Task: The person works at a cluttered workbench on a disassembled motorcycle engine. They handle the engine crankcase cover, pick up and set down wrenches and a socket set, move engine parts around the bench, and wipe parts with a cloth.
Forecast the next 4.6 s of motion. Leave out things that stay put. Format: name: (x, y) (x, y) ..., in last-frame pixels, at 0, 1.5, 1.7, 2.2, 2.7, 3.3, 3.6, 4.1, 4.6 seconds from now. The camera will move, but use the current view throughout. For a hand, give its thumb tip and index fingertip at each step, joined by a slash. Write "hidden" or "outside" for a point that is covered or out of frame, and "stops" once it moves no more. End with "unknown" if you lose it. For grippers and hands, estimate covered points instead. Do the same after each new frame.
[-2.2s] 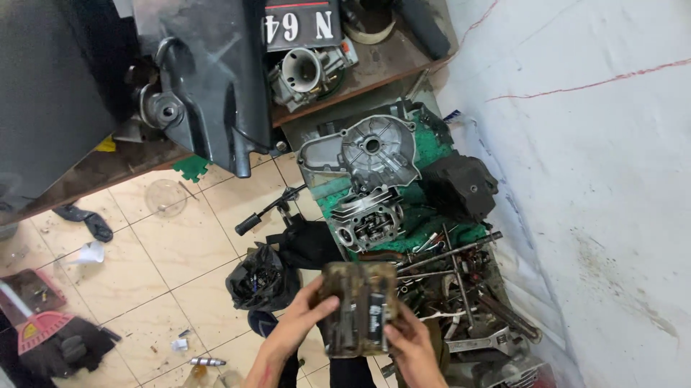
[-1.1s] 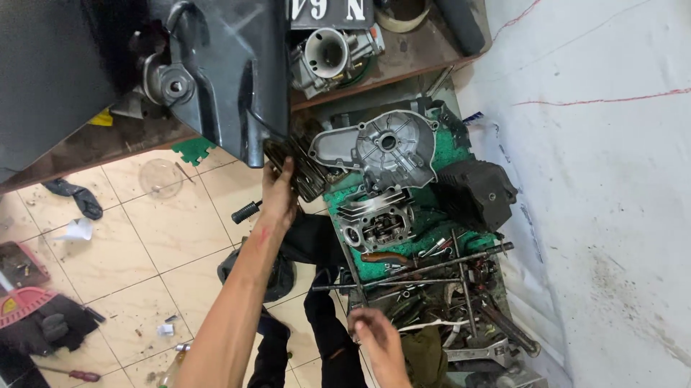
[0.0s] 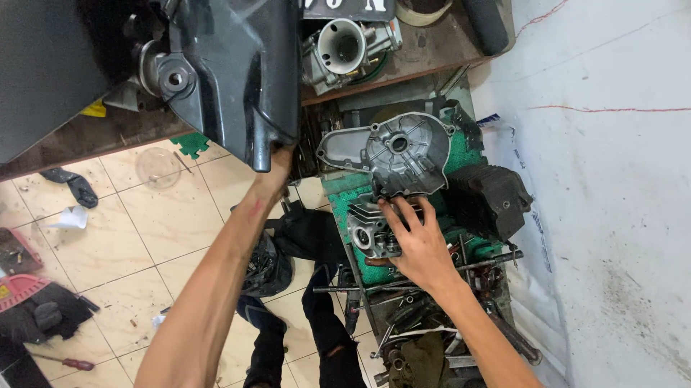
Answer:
socket set case: (307, 148) (327, 131) (325, 128) (327, 123) (331, 127) (328, 122) hidden hidden hidden
olive green cloth: (417, 361) (417, 361) (417, 361) (417, 361) (417, 361) (417, 361) (417, 361) (408, 382) outside
black-handled screwdriver: (351, 314) (351, 314) (351, 314) (351, 314) (351, 314) (365, 333) (387, 367) (375, 339) (384, 355)
left hand: (290, 136)/(282, 125) (313, 122)/(300, 109) (310, 127)/(301, 130) (290, 116)/(281, 116) (275, 125)/(270, 120) (304, 309)/(305, 307) (351, 312)/(352, 304) (387, 366)/(385, 317) (387, 382)/(390, 370)
right hand: (381, 256)/(381, 202) (410, 258)/(393, 203) (407, 256)/(396, 200) (403, 253)/(391, 198) (411, 258)/(393, 203) (371, 330)/(371, 322) (392, 376)/(401, 362) outside outside

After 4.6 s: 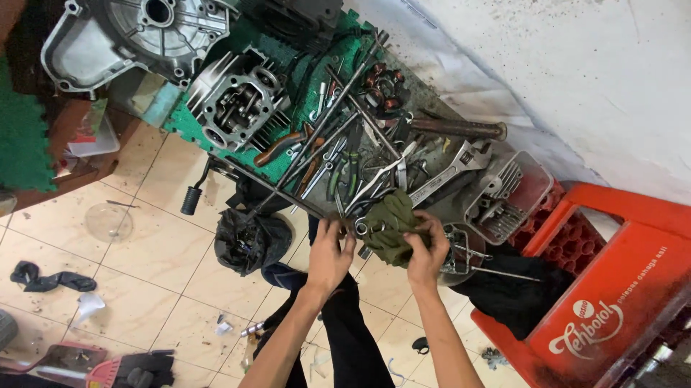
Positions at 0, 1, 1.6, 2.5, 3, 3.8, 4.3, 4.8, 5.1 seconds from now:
olive green cloth: (391, 226) (381, 221) (381, 221) (381, 221) (381, 221) (381, 221) (381, 221) (362, 233) (377, 230)
long dark T-handle wrench: (329, 114) (318, 116) (310, 105) (312, 108) (315, 109) (321, 94) (314, 106) (311, 108) (313, 93)
silver T-handle wrench: (323, 149) (317, 147) (322, 147) (338, 125) (342, 123) (340, 132) stops
black-handled screwdriver: (342, 219) (362, 255) stops
left hand: (350, 234)/(346, 224) (301, 208)/(286, 189) (283, 183)/(281, 175) (289, 187)/(283, 172) (279, 181)/(271, 172) (279, 169)/(274, 157) (256, 187)/(240, 193) (267, 176)/(245, 174) (277, 215)/(277, 217)
right hand: (407, 234)/(413, 232) (366, 172)/(375, 150) (328, 178)/(361, 136) (409, 91)/(414, 87) (410, 99)/(418, 76) (413, 173)/(416, 159) (400, 194)/(401, 181) (390, 210)/(391, 199) (330, 234)/(330, 216)

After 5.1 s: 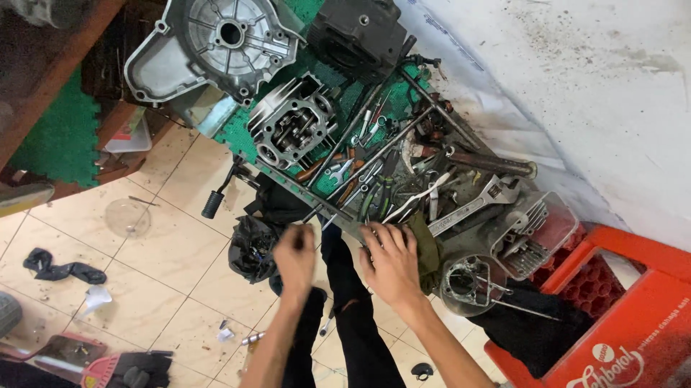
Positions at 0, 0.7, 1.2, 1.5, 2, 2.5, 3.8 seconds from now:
olive green cloth: (423, 252) (420, 251) (409, 248) (411, 252) (386, 245) (389, 247) (382, 249)
small dark metal engine part: hidden hidden hidden hidden (522, 251) (522, 251) (546, 245)
left hand: (307, 224)/(306, 226) (333, 226)/(326, 219) (360, 259)/(361, 260) (361, 266)/(353, 270) (381, 274)/(377, 290) (416, 313)/(415, 309) (408, 303)/(405, 294)
right hand: (361, 249)/(363, 231) (445, 266)/(448, 256) (420, 272)/(428, 257) (371, 267)/(383, 241) (483, 323)/(492, 314) (490, 316)/(493, 312) (543, 244)/(555, 239)

